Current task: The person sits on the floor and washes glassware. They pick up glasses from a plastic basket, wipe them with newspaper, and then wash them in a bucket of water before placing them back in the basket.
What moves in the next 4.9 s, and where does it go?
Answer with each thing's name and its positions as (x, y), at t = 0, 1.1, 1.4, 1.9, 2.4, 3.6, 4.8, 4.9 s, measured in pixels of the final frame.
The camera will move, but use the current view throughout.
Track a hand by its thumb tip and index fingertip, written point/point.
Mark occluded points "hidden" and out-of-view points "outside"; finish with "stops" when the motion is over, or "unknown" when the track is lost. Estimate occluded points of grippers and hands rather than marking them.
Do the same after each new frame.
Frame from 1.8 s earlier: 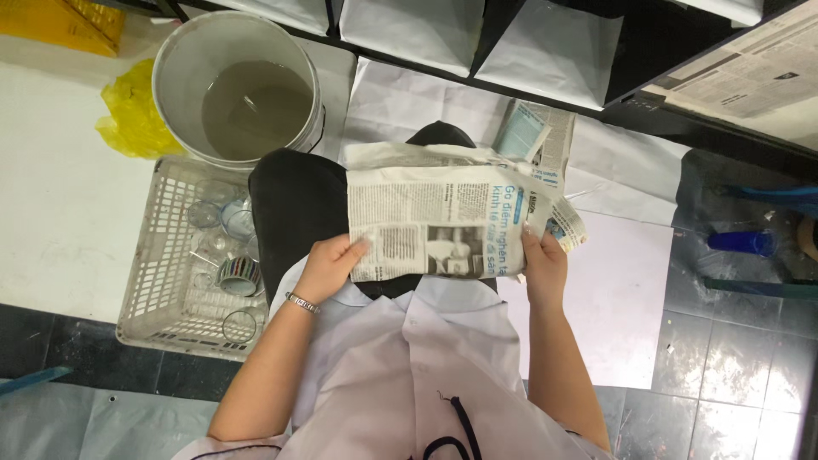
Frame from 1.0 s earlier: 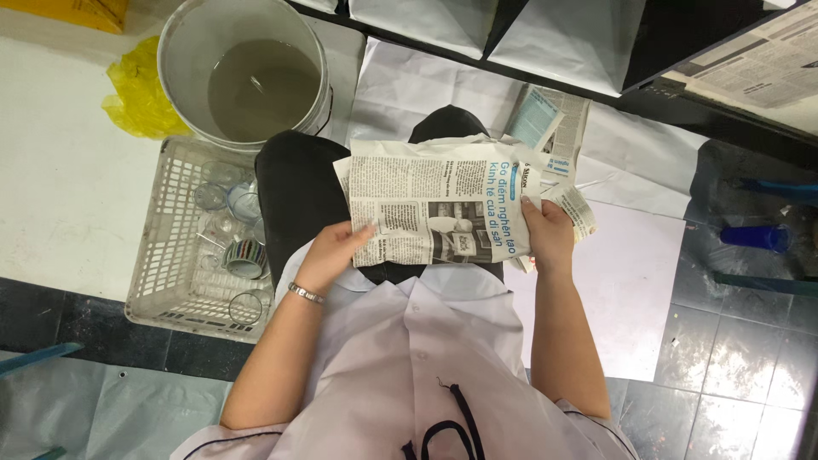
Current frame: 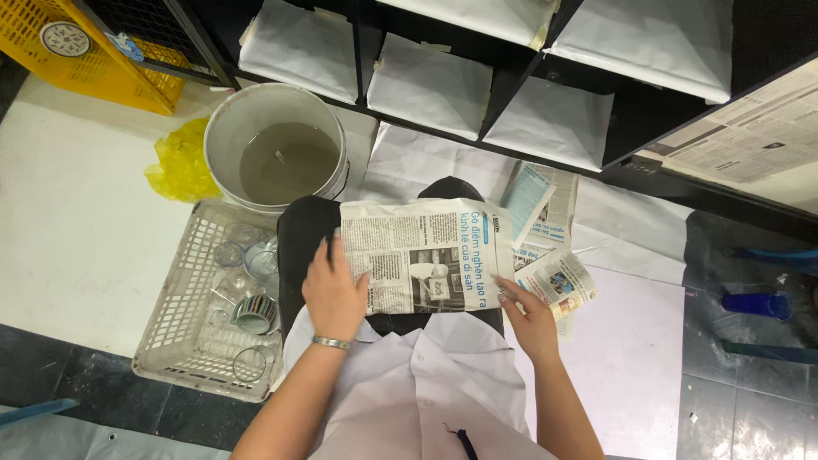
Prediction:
newspaper sheet with blue headlines: (426, 256) (425, 251) (422, 245) (417, 245) (440, 206) (438, 267) (422, 242) (423, 240)
left hand: (367, 275)/(337, 239) (401, 278)/(366, 235) (377, 272)/(344, 235) (375, 272)/(341, 232) (368, 254)/(383, 226) (395, 284)/(406, 275) (402, 249)/(396, 216) (432, 276)/(432, 239)
right hand: (501, 298)/(501, 280) (458, 233)/(468, 204) (467, 220)/(482, 199) (479, 190)/(483, 200) (504, 261)/(503, 252) (475, 283)/(466, 271) (474, 253)/(485, 234) (474, 255)/(483, 236)

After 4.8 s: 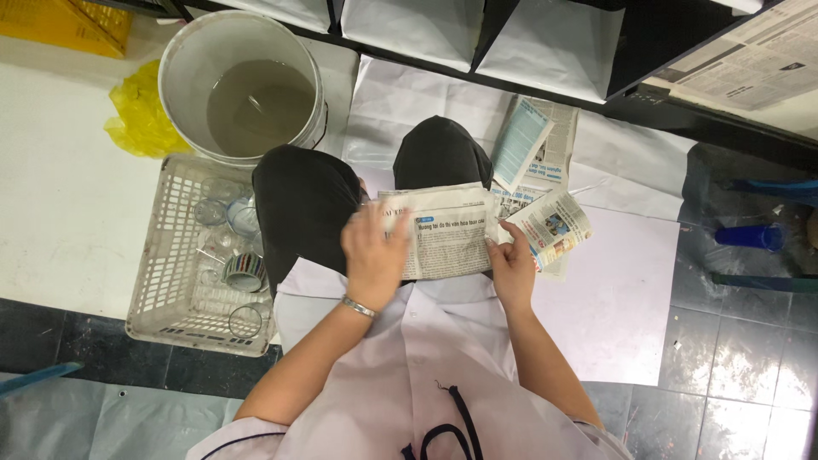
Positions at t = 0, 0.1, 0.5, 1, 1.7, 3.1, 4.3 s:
newspaper sheet with blue headlines: (435, 233) (435, 230) (451, 249) (446, 233) (448, 233) (426, 240) (441, 242)
left hand: (413, 240)/(408, 206) (444, 269)/(445, 231) (476, 282)/(466, 227) (468, 266)/(457, 212) (470, 274)/(459, 220) (380, 232)/(346, 201) (419, 243)/(418, 237)
right hand: (489, 245)/(502, 225) (489, 247)/(500, 227) (507, 278)/(518, 259) (513, 259)/(506, 254) (524, 254)/(514, 249) (434, 309)/(446, 259) (470, 234)/(473, 235)

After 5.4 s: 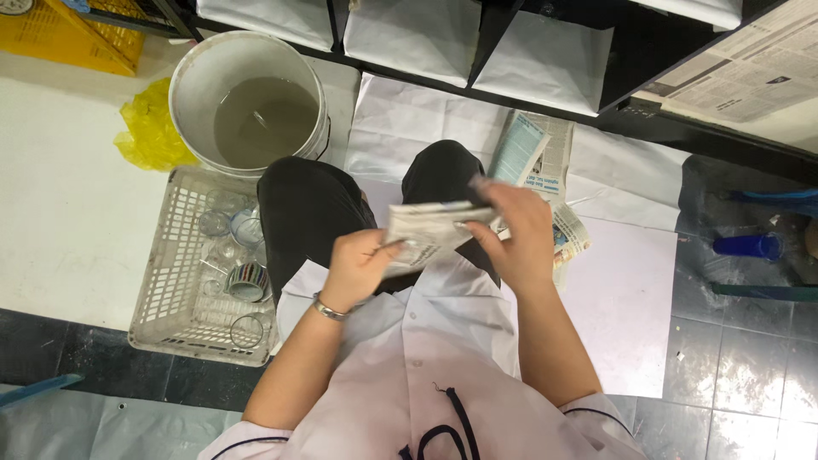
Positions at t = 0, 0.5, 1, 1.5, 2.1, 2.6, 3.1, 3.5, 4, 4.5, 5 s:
newspaper sheet with blue headlines: (437, 233) (438, 264) (453, 265) (445, 272) (449, 268) (441, 260) (457, 272) (457, 290) (454, 287) outside outside
left hand: (407, 246)/(406, 237) (407, 234)/(402, 246) (429, 259)/(430, 251) (412, 244)/(418, 215) (461, 289)/(461, 234) (454, 280)/(454, 231) (465, 290)/(433, 221) (447, 268)/(414, 231) (415, 259)/(425, 261) (423, 281)/(437, 278) (441, 287)/(451, 287)
right hand: (469, 227)/(482, 196) (498, 198)/(495, 203) (473, 252)/(466, 247) (470, 268)/(463, 257) (490, 267)/(462, 250) (440, 258)/(452, 227) (463, 254)/(488, 224) (492, 272)/(503, 251) (485, 297)/(485, 292) outside/(599, 14) outside

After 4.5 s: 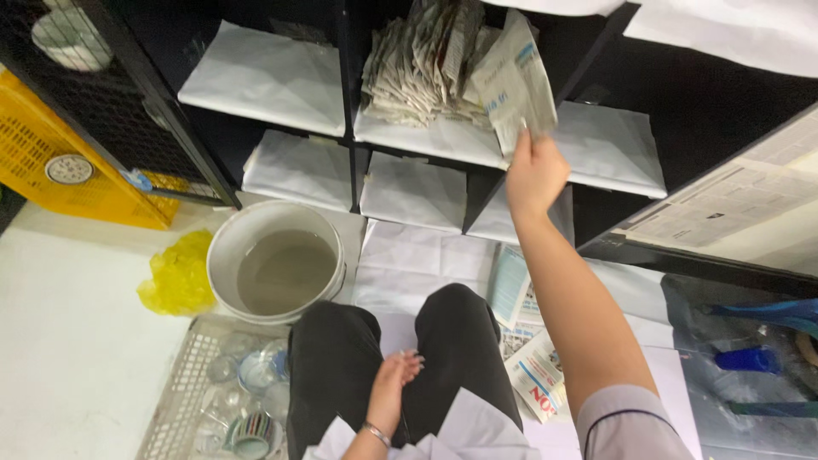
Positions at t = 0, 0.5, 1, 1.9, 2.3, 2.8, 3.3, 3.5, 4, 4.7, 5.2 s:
newspaper sheet with blue headlines: (516, 84) (436, 53) (444, 51) (439, 66) hidden hidden hidden hidden hidden hidden hidden
tall clear drinking glass: (236, 433) (236, 433) (236, 433) (236, 433) (236, 433) (236, 433) (236, 433) outside outside (149, 295) (207, 185)
left hand: (398, 358)/(412, 354) (416, 363)/(426, 361) (416, 360)/(425, 360) (405, 352)/(416, 350) (396, 323)/(406, 321) (305, 419)/(307, 404) (317, 451)/(278, 456) (318, 446)/(276, 447) outside (296, 335)/(249, 294) (297, 268)/(290, 265)
right hand: (523, 134)/(525, 142) (444, 94)/(445, 77) (434, 93)/(459, 56) (467, 118)/(477, 103) (446, 148)/(453, 148) (355, 338)/(352, 336) (366, 367)/(355, 362) (371, 377)/(360, 368) (372, 378)/(358, 366) (323, 332)/(297, 279) (291, 247)/(300, 202)

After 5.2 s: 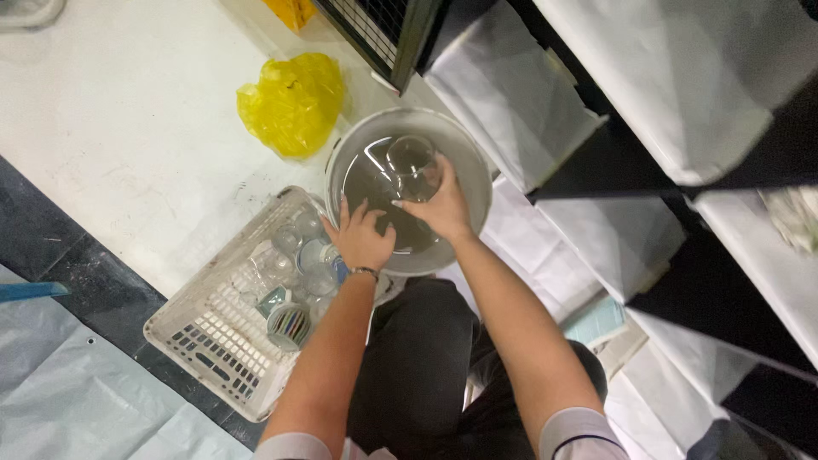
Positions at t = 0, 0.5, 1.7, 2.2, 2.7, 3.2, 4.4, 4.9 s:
tall clear drinking glass: (413, 166) (387, 173) (382, 193) (386, 192) (394, 195) (406, 217) (404, 201) (411, 200)
left hand: (389, 227)/(382, 214) (385, 224)/(379, 218) (390, 231)/(380, 231) (390, 230)/(382, 228) (393, 234)/(384, 232) (395, 225)/(386, 220) stops
right hand: (400, 204)/(443, 154) (385, 213)/(414, 176) (390, 231)/(410, 190) (398, 217)/(393, 206) (397, 222)/(396, 224) (403, 243)/(399, 243) (403, 223)/(404, 225) (407, 230)/(407, 229)

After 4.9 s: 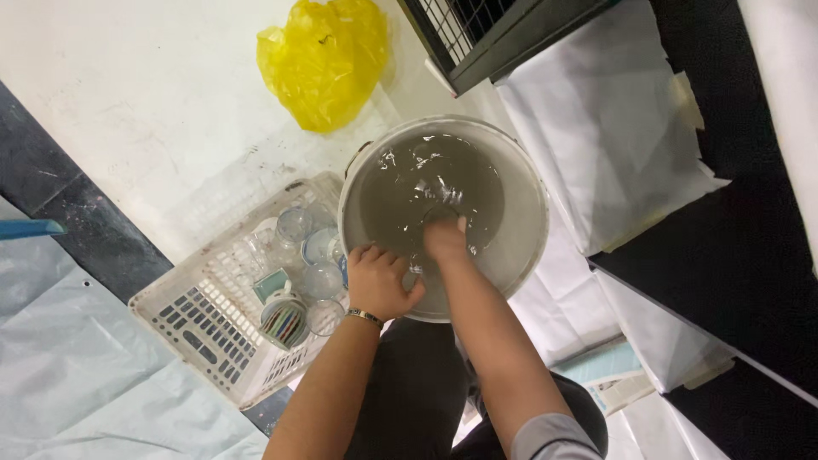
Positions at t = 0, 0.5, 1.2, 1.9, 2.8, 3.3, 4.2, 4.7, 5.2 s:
tall clear drinking glass: (442, 210) (436, 211) (437, 216) (468, 187) (441, 225) (429, 211) (436, 195) (449, 193) (422, 212)
left hand: (418, 275)/(406, 264) (411, 296)/(396, 291) (416, 293)/(404, 287) (412, 290)/(401, 283) (410, 288)/(400, 282) (412, 288)/(403, 282) stops
right hand: (429, 236)/(429, 231) (433, 233)/(433, 228) (431, 235)/(432, 231) (444, 200)/(452, 201) (433, 245)/(435, 243) (427, 232)/(427, 232) (428, 212)/(426, 212) (455, 179)/(454, 194) (485, 220)/(478, 222)

